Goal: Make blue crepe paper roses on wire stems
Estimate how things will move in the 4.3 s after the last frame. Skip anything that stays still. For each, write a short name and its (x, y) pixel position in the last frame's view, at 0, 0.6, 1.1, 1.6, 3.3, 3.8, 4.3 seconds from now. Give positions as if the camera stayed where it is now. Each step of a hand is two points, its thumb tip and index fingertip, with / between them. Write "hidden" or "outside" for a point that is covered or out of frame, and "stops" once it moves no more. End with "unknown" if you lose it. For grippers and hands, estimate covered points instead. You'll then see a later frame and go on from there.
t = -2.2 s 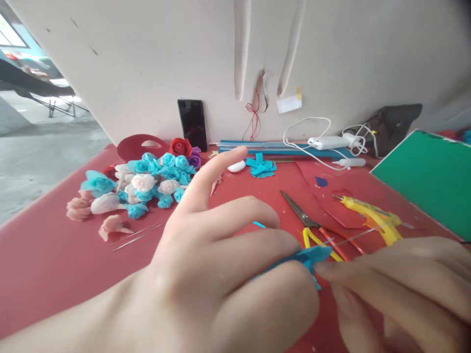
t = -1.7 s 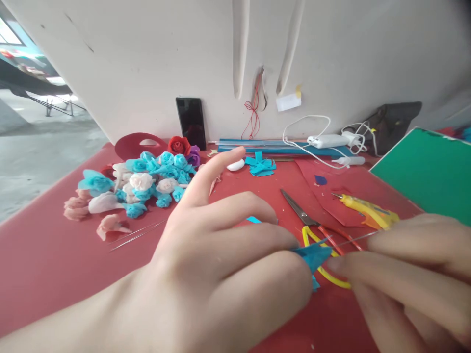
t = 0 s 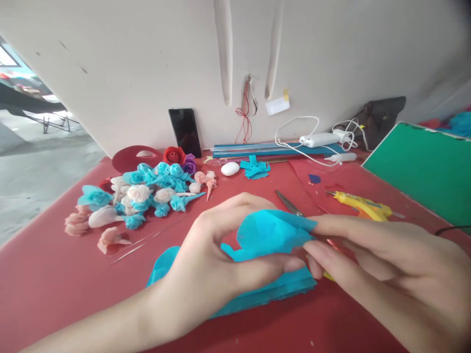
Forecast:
blue crepe paper rose on wire stem: (274, 233) (268, 236) (263, 231) (267, 224) (276, 247) (273, 244) (257, 219)
left hand: (301, 265)/(303, 244) (302, 264)/(315, 254) (300, 255)/(303, 261) (297, 249)/(299, 244) (298, 256)/(290, 239) (292, 251)/(291, 239) (274, 220)/(270, 217)
right hand: (312, 242)/(313, 255) (304, 246)/(284, 264) (294, 244)/(289, 267) (290, 241)/(313, 285) (313, 254)/(307, 261) (308, 249)/(292, 252) (360, 185)/(352, 190)

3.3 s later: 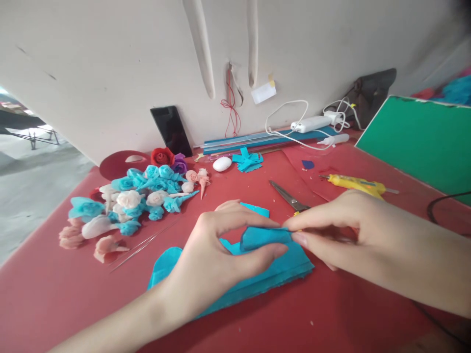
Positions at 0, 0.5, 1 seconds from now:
blue crepe paper rose on wire stem: (265, 238) (263, 236) (245, 212)
left hand: (285, 245)/(279, 229) (280, 240)/(279, 229) (262, 212)/(258, 209)
right hand: (302, 241)/(296, 249) (298, 236)/(283, 241) (345, 166)/(338, 172)

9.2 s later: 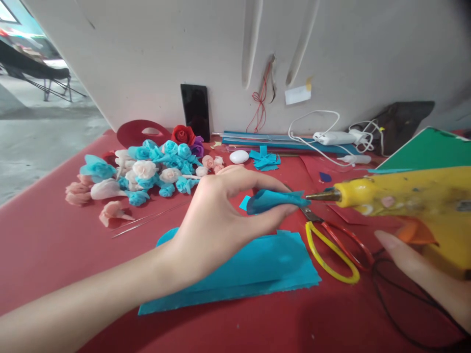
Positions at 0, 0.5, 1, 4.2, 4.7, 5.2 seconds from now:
blue crepe paper rose on wire stem: (274, 201) (271, 202) (268, 204) (285, 222) (285, 220) (282, 215)
yellow hot glue gun: hidden (401, 182) (404, 206) stops
left hand: (292, 208)/(291, 200) (259, 199)/(266, 201) (279, 209)/(282, 206) (302, 230)/(306, 224) (303, 229)/(312, 223) (297, 224)/(307, 217)

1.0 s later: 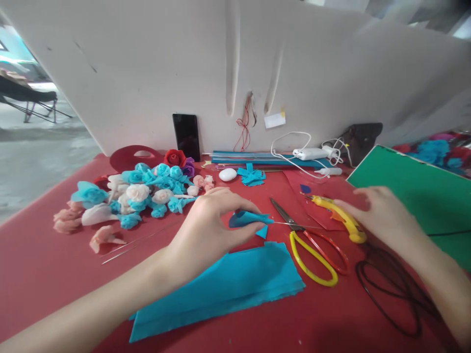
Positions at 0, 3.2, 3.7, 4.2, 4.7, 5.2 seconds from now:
blue crepe paper rose on wire stem: (249, 219) (260, 234) (260, 232) (256, 227) (258, 240) (257, 224)
left hand: (258, 222)/(260, 220) (273, 239)/(277, 234) (273, 238)/(279, 232) (266, 234)/(273, 228) (275, 242)/(276, 236) (274, 236)/(276, 213)

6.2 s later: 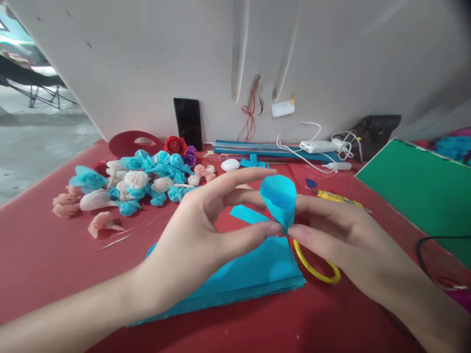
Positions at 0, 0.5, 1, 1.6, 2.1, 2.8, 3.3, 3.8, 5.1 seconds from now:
blue crepe paper rose on wire stem: (280, 200) (283, 213) (292, 208) (286, 255) (349, 254) (315, 208) (321, 179) (289, 185) (294, 195)
left hand: (280, 225)/(284, 174) (277, 232)/(301, 214) (279, 237)/(291, 179) (290, 254)/(293, 237) (281, 248)/(289, 230) (291, 237)/(288, 249) unknown
right hand: (278, 229)/(258, 222) (275, 231)/(265, 229) (280, 225)/(274, 228) (294, 237)/(276, 232) (291, 228)/(283, 234) (300, 242)/(287, 229) (296, 202)/(303, 200) (287, 204)/(295, 195) (284, 218)/(286, 220)

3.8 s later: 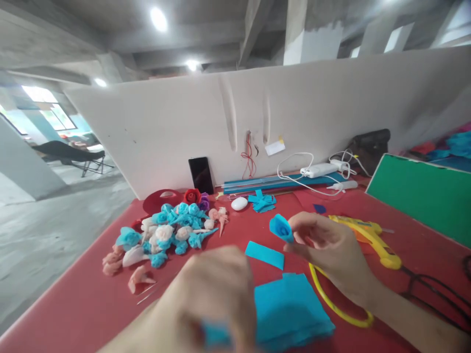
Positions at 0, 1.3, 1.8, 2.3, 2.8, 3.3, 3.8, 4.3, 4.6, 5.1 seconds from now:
blue crepe paper rose on wire stem: (281, 228) (283, 239) (285, 225) (275, 231) (268, 236) (263, 239) (265, 240) stops
right hand: (282, 245)/(288, 236) (281, 258)/(279, 261) (289, 238)/(284, 258) unknown

